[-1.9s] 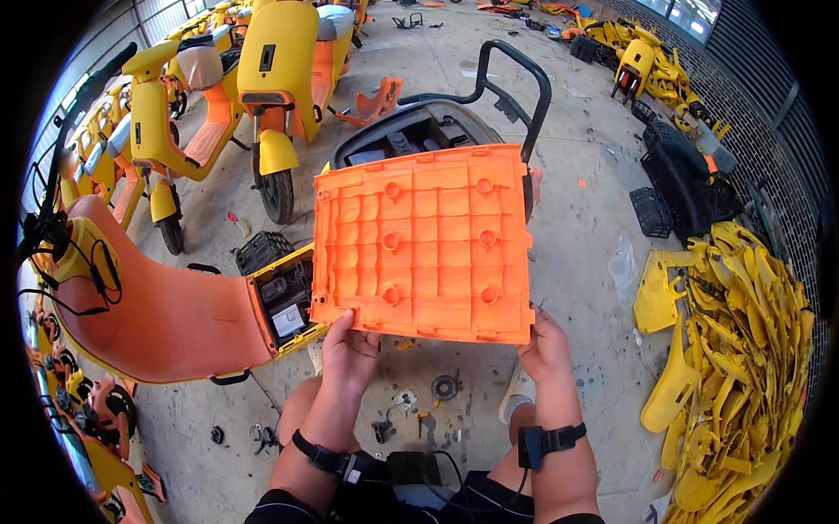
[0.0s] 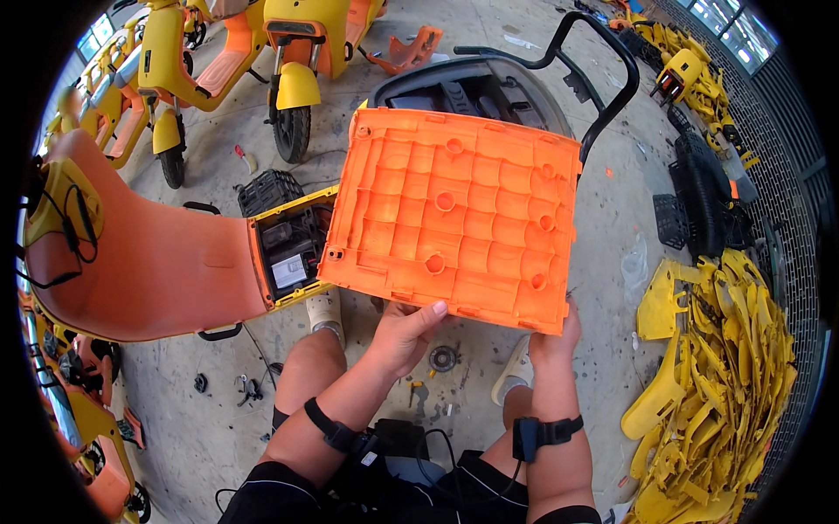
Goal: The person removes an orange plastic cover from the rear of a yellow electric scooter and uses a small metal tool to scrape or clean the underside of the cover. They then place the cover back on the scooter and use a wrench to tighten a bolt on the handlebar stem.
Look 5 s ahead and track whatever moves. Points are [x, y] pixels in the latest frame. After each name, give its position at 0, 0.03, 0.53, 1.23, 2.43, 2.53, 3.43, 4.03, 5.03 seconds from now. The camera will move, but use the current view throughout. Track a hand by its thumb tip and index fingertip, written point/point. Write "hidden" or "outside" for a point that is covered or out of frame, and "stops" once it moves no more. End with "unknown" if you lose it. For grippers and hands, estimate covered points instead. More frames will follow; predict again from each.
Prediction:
orange ribbed plastic cover: [452, 219] [452, 219] [455, 194] [485, 81] [453, 129] stops
small dark metal scraping tool: [569, 296] [570, 295] [566, 289] [556, 280] [476, 351] [467, 372] hidden hidden hidden
left hand: [442, 304]/[442, 276] [441, 305]/[442, 276] [429, 276]/[435, 250] [423, 110]/[430, 104] [430, 308]/[428, 307] [430, 321]/[424, 318] [428, 353]/[424, 337] [412, 356]/[411, 340] [328, 280]/[332, 258]
right hand: [562, 290]/[553, 283] [561, 290]/[552, 281] [558, 285]/[550, 281] [559, 277]/[550, 277] [489, 342]/[481, 346] [476, 359]/[469, 362] [518, 342]/[512, 343] [459, 389]/[464, 391] [455, 365]/[452, 372]

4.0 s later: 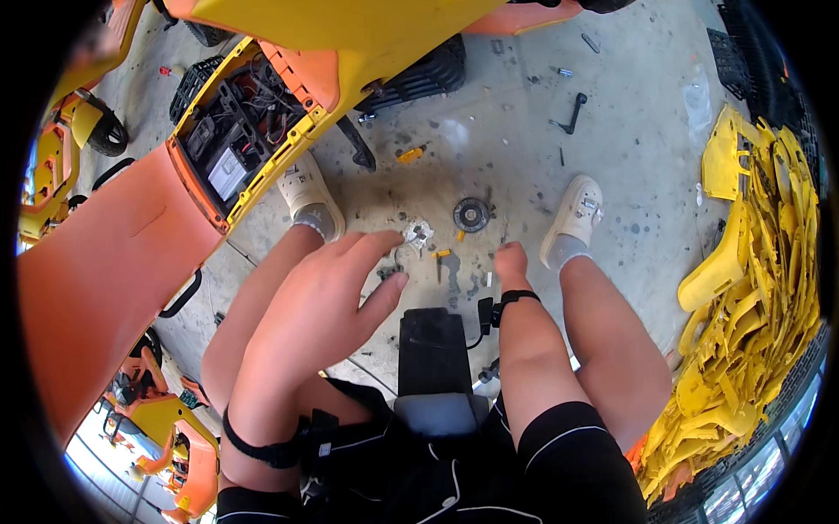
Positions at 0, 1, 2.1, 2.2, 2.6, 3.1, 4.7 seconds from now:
small silver wrench: hidden [491, 208] [403, 159] [380, 156] [257, 259] [267, 275] [252, 269]
left hand: [402, 282]/[397, 248] [167, 233]/[155, 187] unknown
right hand: [499, 247]/[506, 248] [491, 226]/[487, 236] [448, 182]/[463, 189] [415, 183]/[442, 182] [266, 265]/[297, 242] [269, 272]/[290, 257] [249, 266]/[271, 244]

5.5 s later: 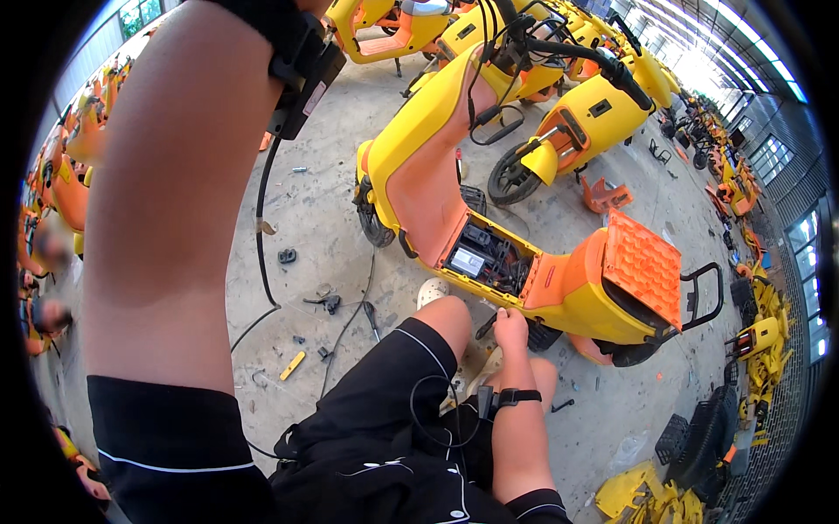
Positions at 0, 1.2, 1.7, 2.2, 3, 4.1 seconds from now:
small silver wrench: [492, 307] [503, 317] [508, 312] [507, 309] [508, 313] [516, 301]
black scooter handlebar: [518, 37] [516, 59] [523, 59] [530, 60] [530, 38] [556, 26]
right hand: [501, 310]/[502, 316] [513, 319]/[515, 327] [518, 315]/[519, 320] [519, 312]/[519, 321] [519, 313]/[519, 320] [525, 306]/[526, 308]

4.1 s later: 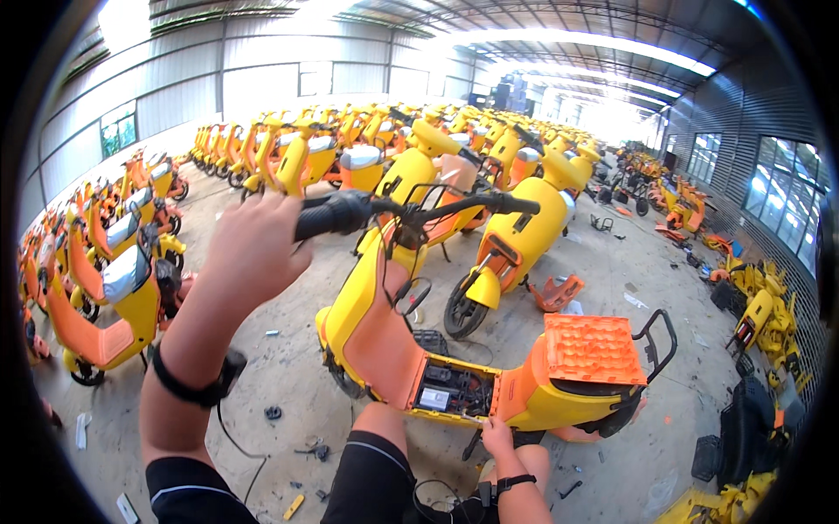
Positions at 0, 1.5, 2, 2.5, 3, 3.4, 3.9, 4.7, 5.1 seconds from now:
small silver wrench: [478, 419] [533, 378] [529, 390] [533, 383] [508, 377] [522, 371] [524, 373] [510, 373] [501, 382]
black scooter handlebar: [412, 220] [403, 221] [412, 236] [417, 233] [444, 230] [451, 231] [451, 233] [450, 237] [450, 251]
left hand: [303, 241]/[298, 211] [492, 387]/[480, 337] [489, 391]/[481, 342] [491, 393]/[493, 339] [475, 390]/[479, 341] [468, 386]/[472, 339] [474, 388]/[473, 340] [479, 384]/[476, 336] [482, 384]/[479, 334]
right hand: [487, 421]/[489, 423] [572, 397]/[560, 392] [531, 421]/[530, 407] [526, 411]/[527, 404] [489, 386]/[491, 371] [502, 377]/[499, 366] [495, 374]/[486, 370] [493, 388]/[495, 388] [492, 397]/[495, 399]

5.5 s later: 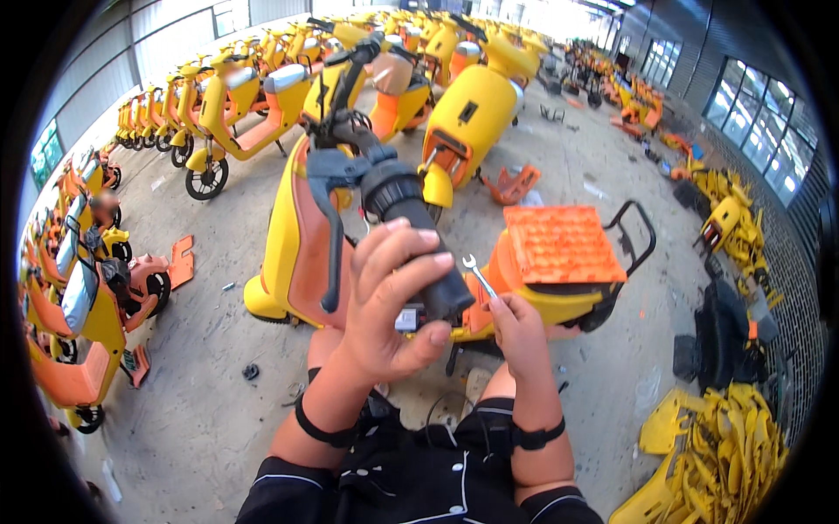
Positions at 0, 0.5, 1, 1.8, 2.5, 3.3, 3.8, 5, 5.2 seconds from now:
small silver wrench: [482, 280] [507, 238] [410, 221] [331, 264] [257, 251] [412, 141] [414, 113] [374, 124] [371, 121]
black scooter handlebar: [338, 127] [326, 129] [320, 132] [308, 143] [300, 121] [311, 134] stops
left hand: [457, 330]/[443, 259] [451, 315]/[453, 263] [373, 305]/[342, 278] [367, 308]/[332, 285] [371, 310]/[334, 293] [380, 273]/[372, 262] [385, 278]/[379, 273] stops
right hand: [492, 302]/[484, 307] [520, 272]/[510, 261] [472, 226]/[463, 211] [378, 235]/[347, 223] [290, 239]/[256, 228] [444, 93]/[437, 88] [446, 87]/[446, 86] [394, 126]/[401, 115] [394, 123]/[398, 109]

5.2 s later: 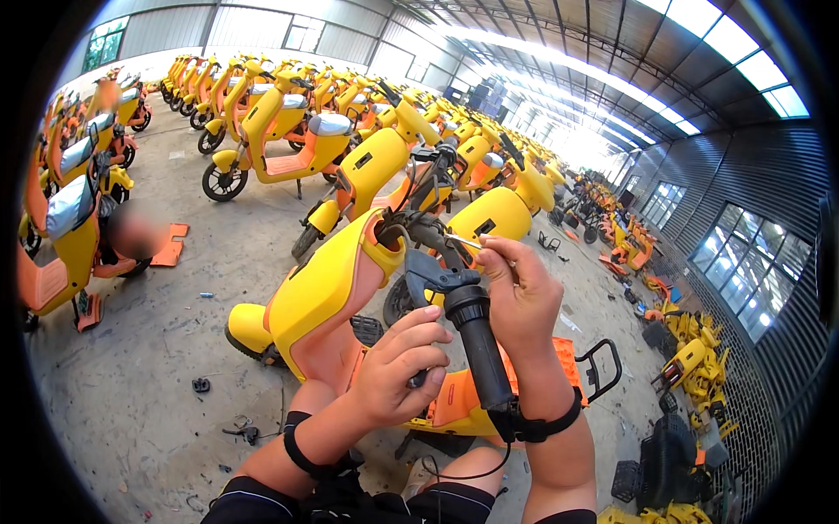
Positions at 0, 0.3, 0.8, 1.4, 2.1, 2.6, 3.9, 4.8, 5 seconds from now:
small silver wrench: [469, 244] [475, 236] [476, 216] [483, 220] [470, 216] [475, 230] [470, 250] [478, 246] [480, 237]
right hand: [487, 254]/[492, 244] [499, 225]/[500, 225] [500, 188]/[496, 191] [508, 201]/[506, 203] [497, 196]/[500, 203] [503, 223]/[500, 231] [494, 258]/[482, 267] [505, 253]/[495, 264] [510, 239]/[502, 250]

